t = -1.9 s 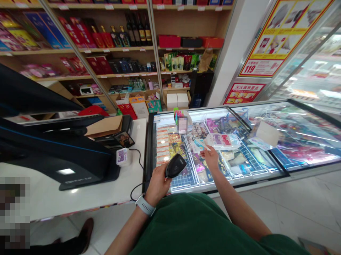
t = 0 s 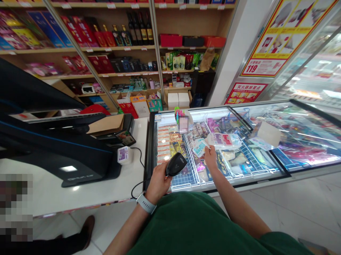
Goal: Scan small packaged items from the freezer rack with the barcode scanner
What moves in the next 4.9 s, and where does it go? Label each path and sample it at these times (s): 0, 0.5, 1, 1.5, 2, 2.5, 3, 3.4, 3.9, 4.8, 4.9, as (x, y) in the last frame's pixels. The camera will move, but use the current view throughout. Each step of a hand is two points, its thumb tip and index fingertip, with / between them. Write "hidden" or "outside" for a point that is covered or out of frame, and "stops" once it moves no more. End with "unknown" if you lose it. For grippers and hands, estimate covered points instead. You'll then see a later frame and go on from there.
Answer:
small clear box with blue label: (200, 149) (199, 148) (199, 145) (197, 143) stops
right hand: (206, 146)/(206, 147) (200, 150)/(203, 148) stops

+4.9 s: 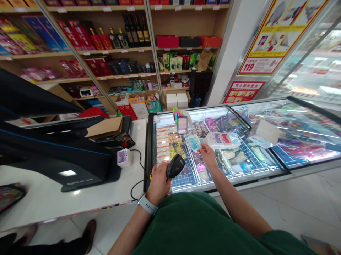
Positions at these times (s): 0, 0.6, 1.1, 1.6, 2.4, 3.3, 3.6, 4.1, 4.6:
black handheld barcode scanner: (175, 166) (175, 167) (175, 167) (175, 166) (175, 168) (174, 168) (172, 169) (165, 168) (150, 171)
small clear box with blue label: (194, 142) (194, 143) (194, 143) (193, 142) (193, 143) (190, 143) (185, 143) (154, 151) (120, 155)
left hand: (167, 176)/(172, 165) (167, 176)/(172, 165) (167, 176)/(173, 164) (168, 176)/(172, 165) (167, 176)/(172, 165) (166, 178)/(171, 165) (165, 178)/(170, 165) (158, 180)/(162, 167) (145, 182)/(148, 172)
right hand: (200, 147)/(200, 143) (200, 148)/(200, 143) (200, 148)/(199, 144) (200, 147)/(200, 143) (199, 147)/(199, 143) (197, 148)/(197, 144) (192, 148)/(192, 145) (165, 153)/(166, 153) (135, 157)/(137, 157)

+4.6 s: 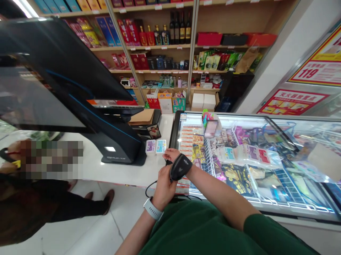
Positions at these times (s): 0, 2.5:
black handheld barcode scanner: (180, 168) (213, 182)
small clear box with blue label: (161, 147) (149, 146)
left hand: (175, 177)/(178, 168) (206, 192)/(211, 177)
right hand: (164, 150)/(165, 150) (190, 179)/(187, 172)

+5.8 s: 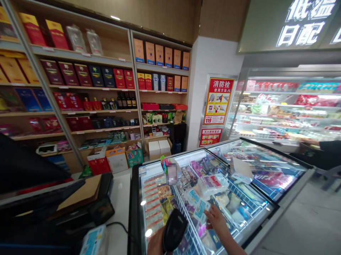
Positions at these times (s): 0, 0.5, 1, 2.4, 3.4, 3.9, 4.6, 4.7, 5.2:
black handheld barcode scanner: hidden (172, 229) (173, 230) (176, 235) (178, 238) (178, 237) (177, 234) (176, 232) (167, 196)
small clear box with blue label: (201, 210) (200, 207) (201, 199) (193, 198) (196, 199) (194, 199) (194, 199) (194, 198) (194, 194)
right hand: (205, 209)/(206, 205) (204, 205)/(205, 201) (205, 205)/(204, 201) (203, 202)/(203, 199) (203, 203)/(204, 200) (203, 204)/(203, 200) (202, 203)/(203, 200) (202, 203)/(202, 199) (202, 197)/(202, 194)

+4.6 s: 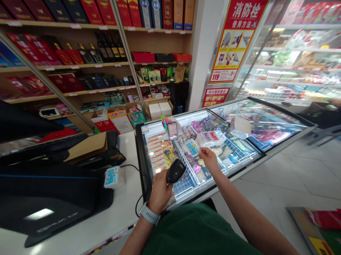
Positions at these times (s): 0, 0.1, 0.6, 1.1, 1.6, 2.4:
black handheld barcode scanner: (175, 171) (175, 170) (166, 145) (178, 164) stops
left hand: (170, 181)/(174, 171) (169, 180)/(173, 170) (161, 156)/(163, 146) (172, 175)/(175, 165) (172, 177)/(175, 167) (172, 178)/(176, 166)

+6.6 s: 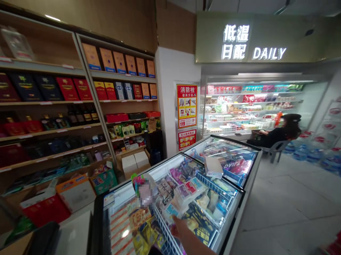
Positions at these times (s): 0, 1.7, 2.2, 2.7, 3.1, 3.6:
small clear box with blue label: hidden (170, 234) (170, 228) (168, 223) (166, 223) (166, 220)

